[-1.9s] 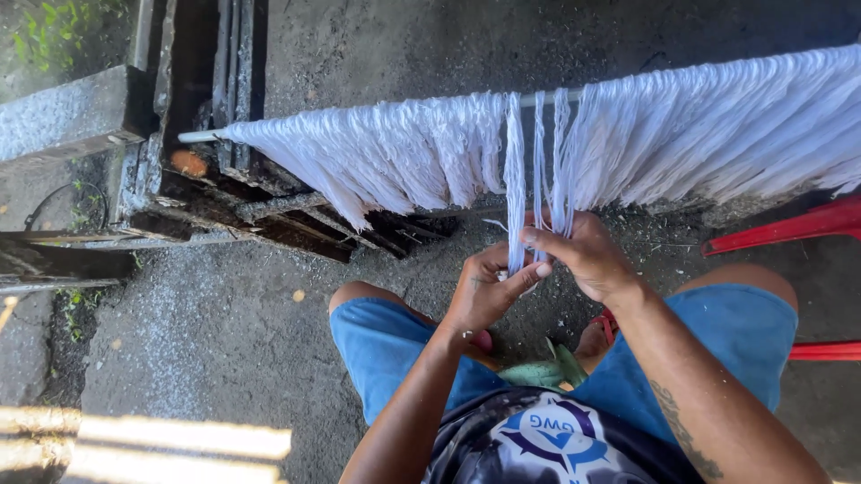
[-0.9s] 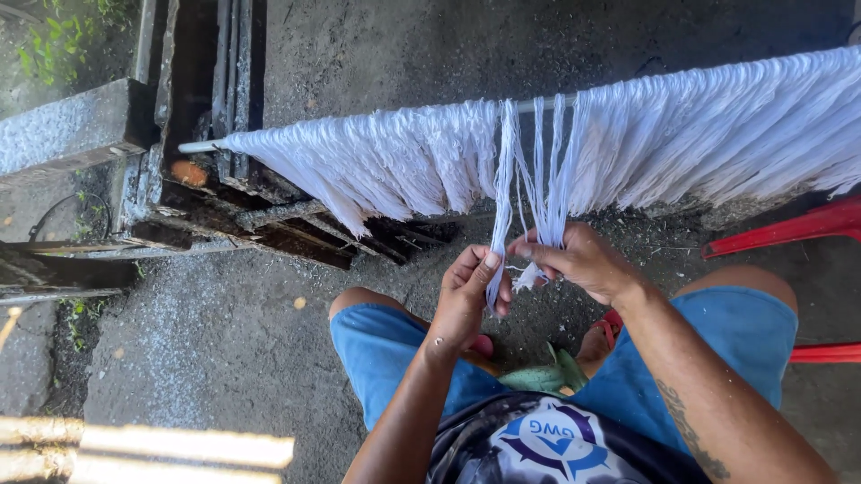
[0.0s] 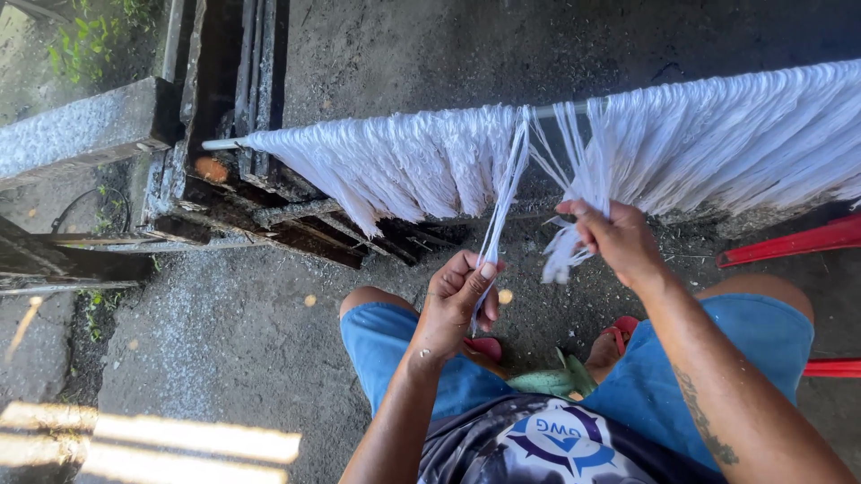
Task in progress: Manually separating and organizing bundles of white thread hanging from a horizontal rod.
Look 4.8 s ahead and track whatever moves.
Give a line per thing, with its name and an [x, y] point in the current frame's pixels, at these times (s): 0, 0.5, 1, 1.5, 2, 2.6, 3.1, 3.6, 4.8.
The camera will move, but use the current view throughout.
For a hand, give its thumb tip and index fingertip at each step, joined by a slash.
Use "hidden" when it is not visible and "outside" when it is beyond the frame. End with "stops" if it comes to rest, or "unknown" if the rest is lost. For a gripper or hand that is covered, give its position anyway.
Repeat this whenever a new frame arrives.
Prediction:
white thread bundle: [552, 195] [547, 200] [544, 203] [543, 199] [540, 200] [549, 193] [546, 189] [577, 203] [500, 160]
left hand: [492, 266]/[500, 273] [516, 265]/[505, 268] [535, 260]/[525, 260] [525, 259]/[519, 264] [522, 260]/[514, 264] [508, 226]/[512, 234] [496, 265]/[502, 258] [495, 271]/[497, 279] [497, 127]/[505, 97]
right hand: [580, 204]/[566, 209] [535, 254]/[534, 249] [539, 254]/[538, 254] [529, 246]/[529, 247] [535, 245]/[531, 245] [562, 230]/[554, 233] [552, 239]/[560, 265] [580, 242]/[586, 253] [521, 139]/[523, 115]

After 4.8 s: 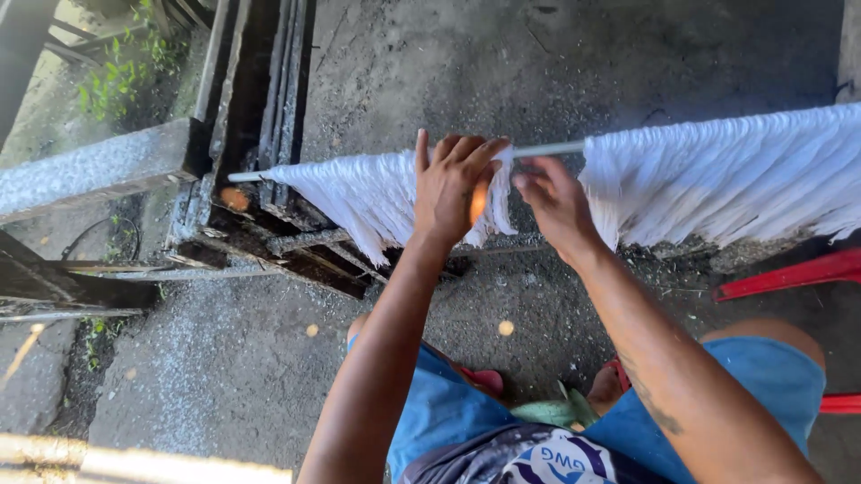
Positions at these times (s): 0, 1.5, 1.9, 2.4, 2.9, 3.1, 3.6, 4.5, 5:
white thread bundle: hidden [564, 227] [557, 238] [549, 236] [533, 219] [526, 217] [550, 226] [541, 215] [539, 219]
left hand: [498, 166]/[505, 140] [519, 235]/[521, 215] [562, 244]/[565, 237] [554, 267]/[551, 267] [516, 254]/[517, 263] [507, 251]/[509, 262] [572, 258]/[562, 258] [518, 254]/[526, 259] [542, 274]/[533, 276]
right hand: [519, 177]/[521, 156] [562, 282]/[546, 288] [554, 295]/[543, 317] [558, 258]/[552, 254] [592, 252]/[580, 257] [617, 239]/[604, 234] [551, 350]/[551, 352] [584, 243]/[567, 241] [529, 263]/[528, 261]

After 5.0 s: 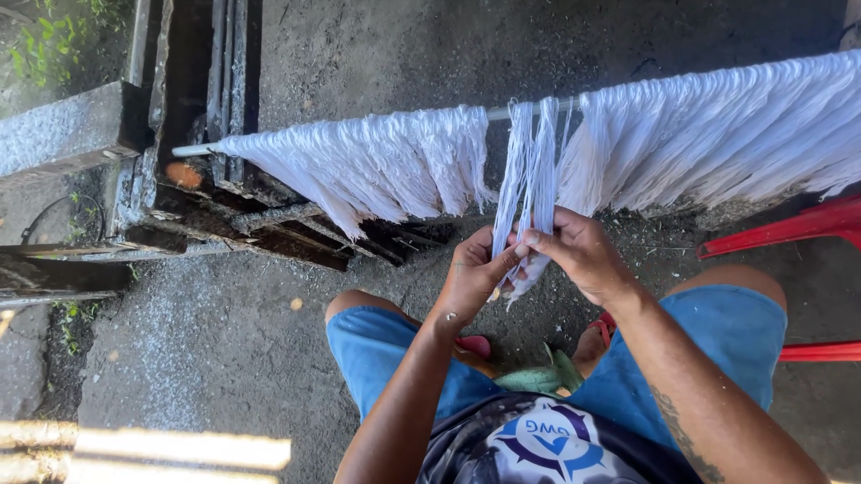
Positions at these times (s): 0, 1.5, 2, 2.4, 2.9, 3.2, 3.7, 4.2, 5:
white thread bundle: [527, 188] [529, 183] [532, 185] [526, 186] [547, 174] [529, 186] [537, 187] stops
left hand: [531, 247]/[522, 249] [528, 256]/[523, 260] [478, 233]/[488, 233] [510, 250]/[505, 252] [479, 251]/[477, 260] [493, 249]/[493, 258] [507, 259]/[504, 265] [513, 214]/[513, 220] [521, 231]/[519, 230]
right hand: [518, 238]/[517, 235] [540, 224]/[532, 221] [563, 220]/[548, 214] [507, 236]/[501, 231] [560, 217]/[551, 216] [513, 234]/[514, 236] [522, 226]/[512, 220] [526, 213]/[527, 214] [526, 212]/[529, 223]

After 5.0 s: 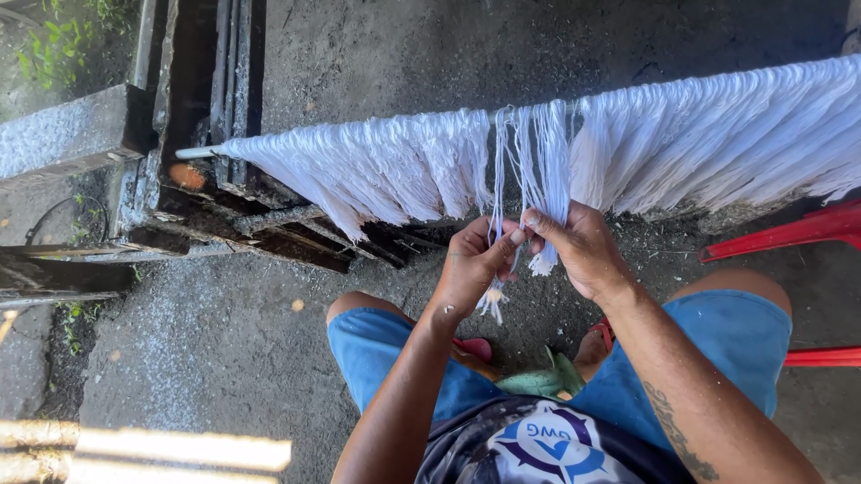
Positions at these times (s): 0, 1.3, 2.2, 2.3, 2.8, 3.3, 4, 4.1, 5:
white thread bundle: [535, 186] [555, 199] [470, 170] [470, 168] [488, 186] [480, 204] hidden hidden hidden
white thread bundle: hidden hidden hidden hidden [546, 165] [550, 163] [538, 173] [538, 176] [543, 204]
left hand: [521, 234]/[519, 234] [485, 272]/[507, 289] [459, 140]/[467, 118] [452, 139]/[472, 112] [491, 143]/[457, 116] [472, 147]/[456, 115] [523, 184]/[511, 138] [520, 199]/[512, 158] [551, 238]/[544, 241]
right hand: [526, 215]/[529, 227] [553, 240]/[550, 248] [499, 165]/[498, 136] [480, 143]/[477, 117] [512, 136]/[513, 139] [535, 143]/[521, 153] [529, 209]/[514, 215] [529, 214]/[518, 191] [555, 229]/[547, 218]

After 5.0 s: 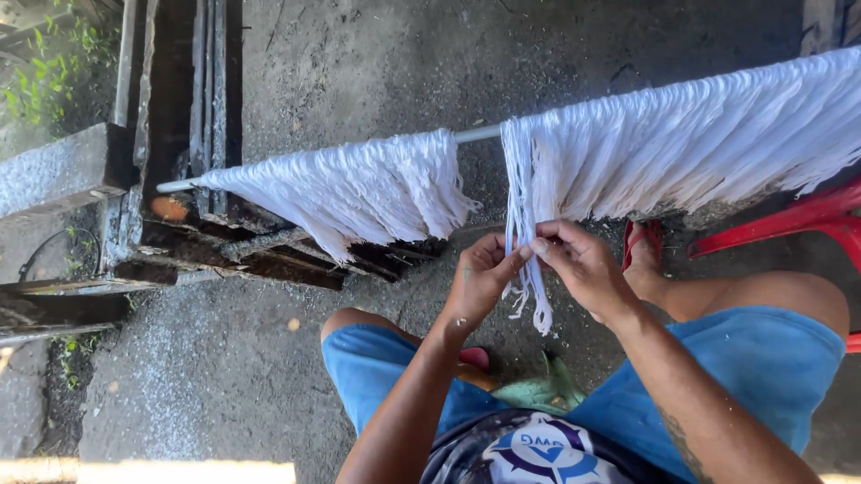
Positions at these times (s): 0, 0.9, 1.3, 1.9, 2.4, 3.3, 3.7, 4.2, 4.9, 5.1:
white thread bundle: [522, 215] [489, 226] [480, 223] [495, 208] [498, 205] [504, 207] [500, 204] [501, 202] [487, 206] [492, 202]
left hand: [532, 249]/[527, 251] [500, 261]/[497, 257] [487, 258]/[490, 258] [504, 253]/[495, 253] [496, 227]/[500, 231] [503, 245]/[497, 246] [504, 235]/[505, 247] [492, 233]/[493, 243] [484, 243]/[484, 253] [471, 240]/[475, 249]
right hand: [535, 239]/[527, 229] [553, 223]/[549, 214] [521, 232]/[530, 235] [496, 238]/[499, 242] [512, 239]/[512, 242] [505, 247]/[512, 245] [517, 246]/[524, 242] [525, 236]/[519, 227] [483, 226]/[479, 220] [504, 224]/[503, 223]

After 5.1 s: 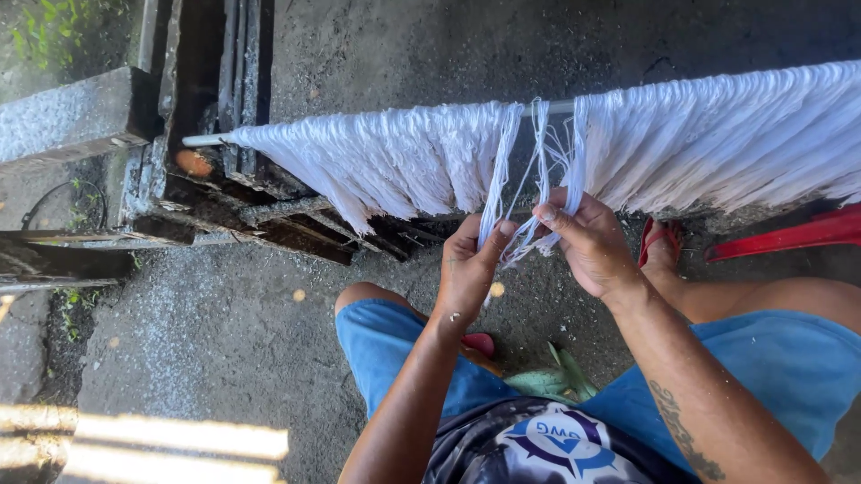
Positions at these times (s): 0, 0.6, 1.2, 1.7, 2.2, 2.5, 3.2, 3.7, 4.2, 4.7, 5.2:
white thread bundle: [533, 186] [535, 187] [532, 193] [534, 194] [535, 191] [537, 194] [532, 190] [542, 193] [540, 196] [553, 190] [531, 196]
left hand: [507, 224]/[508, 233] [524, 235]/[517, 239] [535, 254]/[532, 256] [524, 278]/[538, 296] [508, 239]/[511, 244] [498, 245]/[504, 253] [528, 276]/[522, 273] [469, 249]/[475, 256] [504, 262]/[506, 266] [494, 240]/[507, 251] [499, 277]/[515, 286]
right hand: [542, 210]/[541, 209] [549, 223]/[549, 215] [543, 216]/[539, 216] [534, 223]/[534, 230] [527, 228]/[528, 231] [537, 230]/[535, 232] [517, 241]/[512, 236] [545, 228]/[544, 229] [531, 244]/[535, 249] [553, 232]/[557, 240] [504, 242]/[502, 241]

